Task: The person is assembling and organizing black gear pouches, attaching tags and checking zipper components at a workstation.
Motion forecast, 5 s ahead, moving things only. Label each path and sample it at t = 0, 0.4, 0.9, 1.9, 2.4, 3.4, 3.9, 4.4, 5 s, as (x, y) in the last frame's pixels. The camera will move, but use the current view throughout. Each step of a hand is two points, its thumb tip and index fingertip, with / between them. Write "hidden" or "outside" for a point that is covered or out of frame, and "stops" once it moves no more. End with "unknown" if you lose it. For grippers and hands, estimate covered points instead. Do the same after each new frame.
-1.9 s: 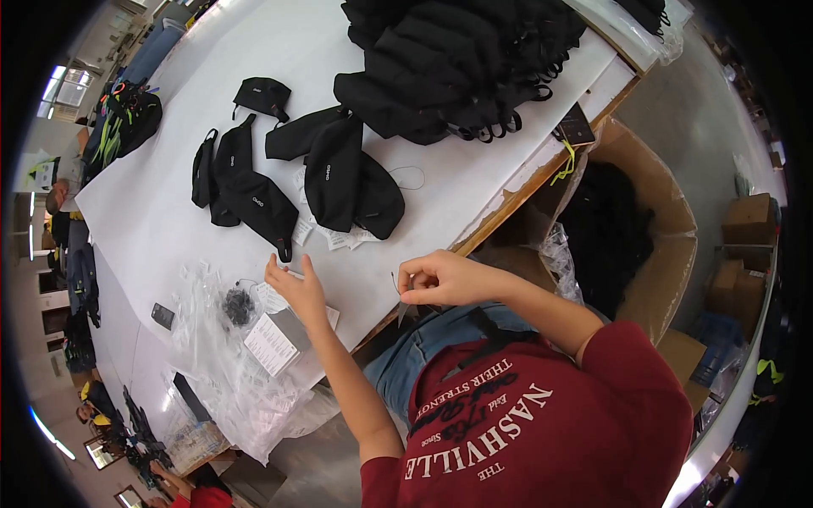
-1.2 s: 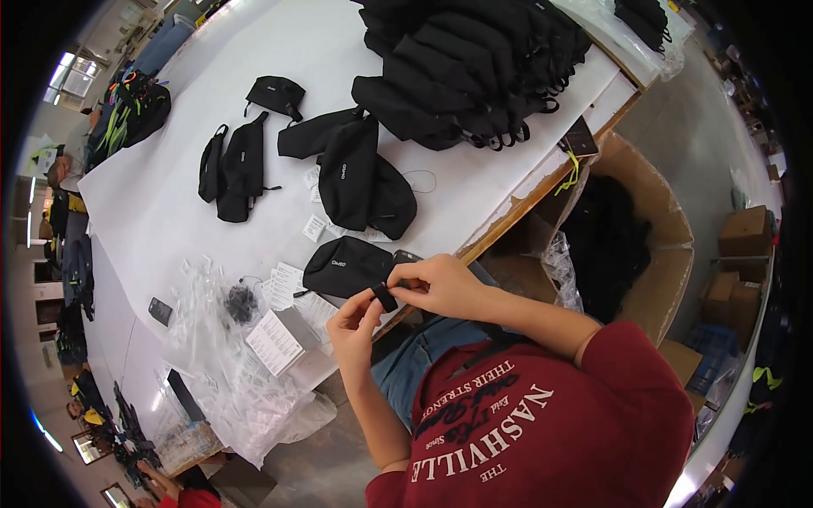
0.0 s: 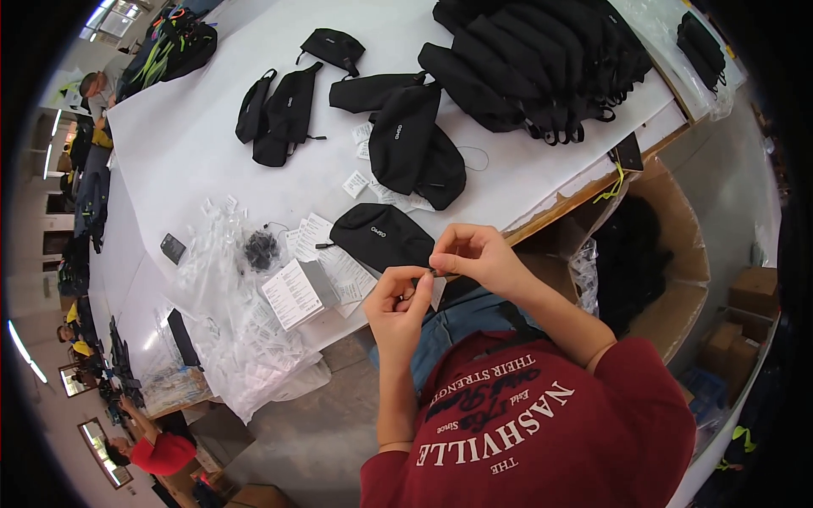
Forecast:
black zippered pouch: (382, 237) (386, 235) (382, 240) (396, 238) (397, 238) (388, 249) (399, 252) (410, 256) (408, 257)
black and white hang tags: (437, 287) (441, 285) (441, 290) (454, 274) (457, 274) (455, 280) stops
left hand: (428, 276)/(423, 275) (425, 273)/(423, 274) (427, 273)/(425, 276) (435, 274)/(433, 272) (443, 274)/(440, 271) (441, 275)/(440, 273) (435, 276)/(433, 276) (441, 284)/(439, 284) (438, 299)/(434, 297)
right hand: (433, 261)/(437, 261) (436, 257)/(439, 258) (431, 264)/(437, 262) (607, 151)/(638, 123) (609, 144)/(627, 109) (613, 138)/(628, 105) (626, 137)/(640, 114) (607, 141)/(628, 110) (610, 141)/(627, 116)

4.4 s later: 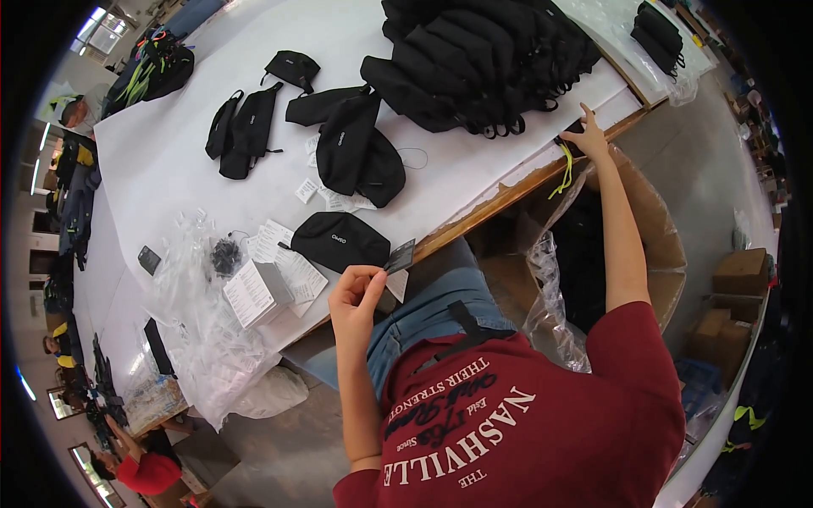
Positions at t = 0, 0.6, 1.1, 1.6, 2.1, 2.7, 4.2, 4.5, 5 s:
black zippered pouch: (340, 241) (342, 243) (335, 246) (337, 247) (348, 268) (333, 281) (394, 324) (396, 326) (390, 317)
black and white hang tags: (399, 268) (401, 271) hidden hidden hidden hidden (367, 248) (387, 257) (391, 228)
left hand: (382, 274)/(381, 275) (381, 289)/(378, 289) (360, 294)/(346, 284) (354, 274)/(345, 253) (349, 291)/(350, 274) (345, 303)/(334, 300) (391, 340)/(388, 347) (389, 341)/(385, 348) (392, 336)/(381, 331)
right hand: (560, 135)/(579, 102) (557, 131)/(573, 103) (364, 283)/(349, 243) (375, 253)/(372, 247) (379, 268)/(369, 259) (381, 259)/(358, 240) (369, 234)/(365, 251) (390, 244)/(389, 260) (393, 233)/(395, 222)

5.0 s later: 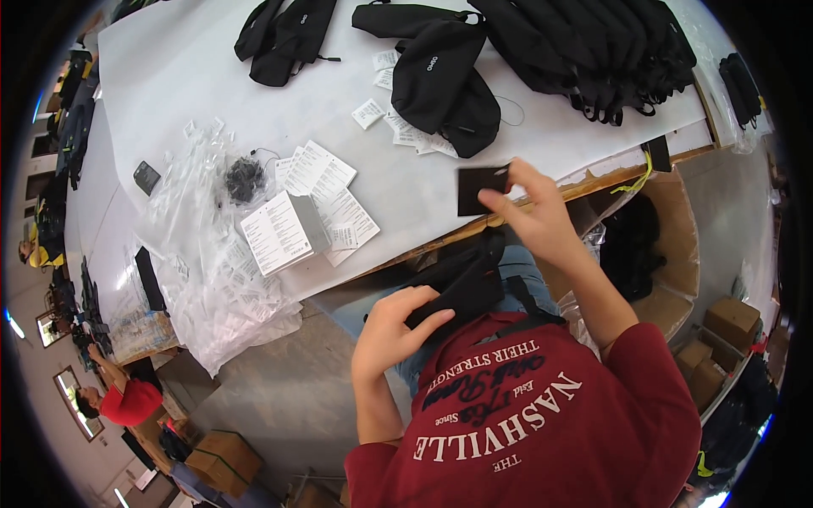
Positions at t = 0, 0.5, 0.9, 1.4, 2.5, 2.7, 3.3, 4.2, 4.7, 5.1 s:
black zippered pouch: (451, 290) (444, 262) (455, 273) (435, 276) (398, 252) (422, 253) (381, 260) (381, 253) (373, 254) (363, 257)
black and white hang tags: (481, 190) (442, 248) hidden hidden hidden hidden hidden hidden hidden hidden
left hand: (450, 312)/(436, 302) (456, 284)/(449, 269) (439, 271)/(432, 262) (346, 243)/(340, 226) (374, 247)/(372, 215) (401, 238)/(400, 207) (360, 236)/(375, 222) (347, 226)/(374, 214) (334, 235)/(357, 217) (325, 240)/(347, 219)
right hand: (484, 198)/(486, 184) (475, 253)/(464, 236) (473, 290)/(461, 255) (469, 289)/(462, 275) (416, 205)/(393, 208) (409, 165)/(398, 165) (370, 175)/(357, 138) (422, 262)/(424, 253) (435, 298)/(438, 288) (447, 298)/(447, 276)

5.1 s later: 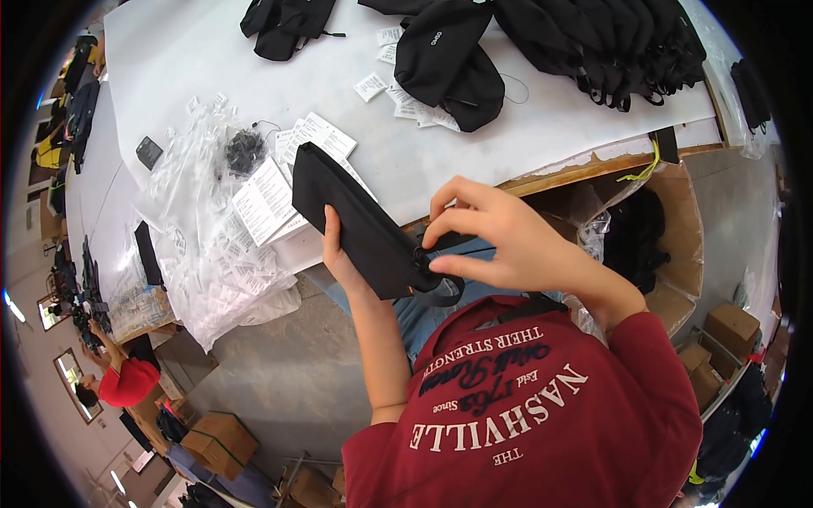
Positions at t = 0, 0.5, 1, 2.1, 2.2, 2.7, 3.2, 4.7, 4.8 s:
black zippered pouch: (358, 226) (342, 236) (342, 243) (368, 213) (371, 204) (433, 223) (565, 173) (692, 24) (687, 23)
left hand: (321, 209)/(344, 190) (300, 229)/(307, 208) (291, 240)/(317, 215) (330, 209)/(340, 190) (349, 204)/(365, 185) (395, 246)/(355, 195) (371, 220)/(397, 194) (424, 238)/(435, 244) (420, 240)/(432, 245)
right hand: (443, 270)/(443, 247) (449, 278)/(463, 266) (454, 274)/(445, 252) (440, 273)/(388, 258) (446, 237)/(388, 226) (474, 218)/(464, 181) (552, 140)/(545, 126) (681, 64)/(680, 68) (680, 62)/(678, 68)

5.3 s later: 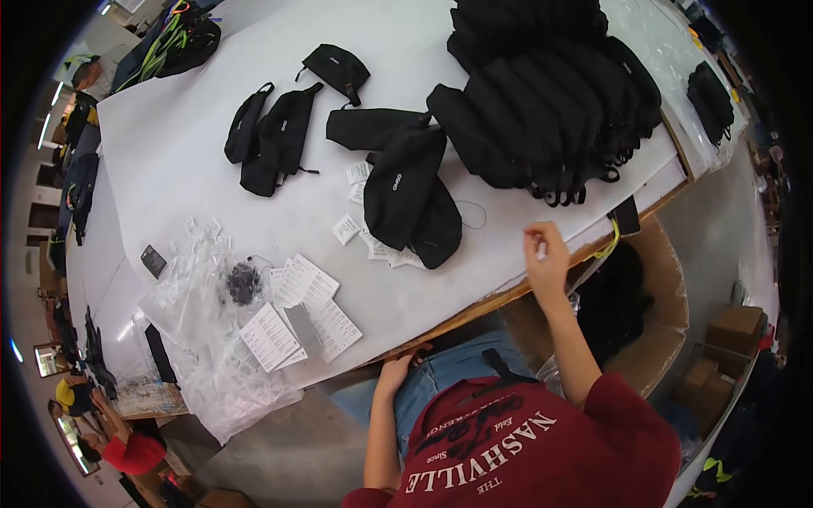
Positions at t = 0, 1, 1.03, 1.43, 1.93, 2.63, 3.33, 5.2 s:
black and white hang tags: (268, 337) (270, 322) (269, 322) (262, 323) (265, 343) (394, 334) (420, 362) (420, 332)
thin black tag string: (474, 215) (514, 238) (514, 236) (499, 229) (476, 268) (409, 325) (420, 337) (423, 317)
left hand: (413, 348)/(425, 347) (277, 336)/(254, 331) (278, 336)/(255, 331) (269, 337)/(235, 338) (271, 362)/(249, 351) (394, 337)/(390, 333) (409, 336)/(414, 336) unknown
right hand: (524, 236)/(527, 227) (516, 221)/(520, 218) (523, 215)/(528, 213) (511, 280)/(508, 270) (476, 288)/(479, 284) (415, 326)/(418, 320) (425, 345)/(428, 335) (425, 338)/(434, 338)

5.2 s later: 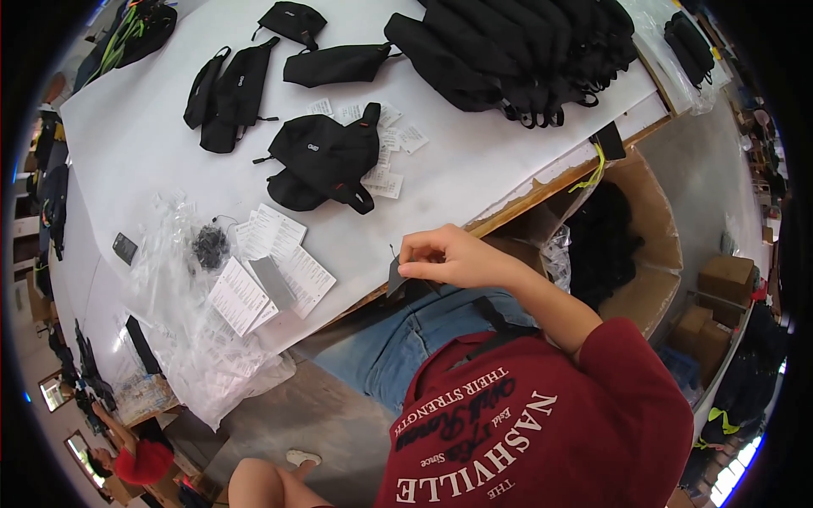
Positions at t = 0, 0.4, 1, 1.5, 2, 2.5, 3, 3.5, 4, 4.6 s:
black zippered pouch: (324, 155) (324, 155) (324, 155) (315, 157) (350, 195) (335, 201) (331, 212) (328, 218) (332, 218) (350, 221)
black and white hang tags: (398, 276) (394, 278) (415, 229) (424, 219) (415, 230) (406, 241) (407, 250) (401, 252) hidden hidden
thin black tag string: (395, 253) (404, 237) (418, 213) (429, 195) (414, 210) (396, 228) hidden hidden hidden hidden
right hand: (401, 277)/(411, 276) (401, 275)/(411, 274) (428, 227)/(436, 229) (437, 210)/(444, 213) (410, 240)/(412, 235) (418, 225)/(409, 211) (422, 231)/(423, 218) (416, 253)/(413, 239) (422, 277)/(420, 254) (391, 266)/(365, 230)

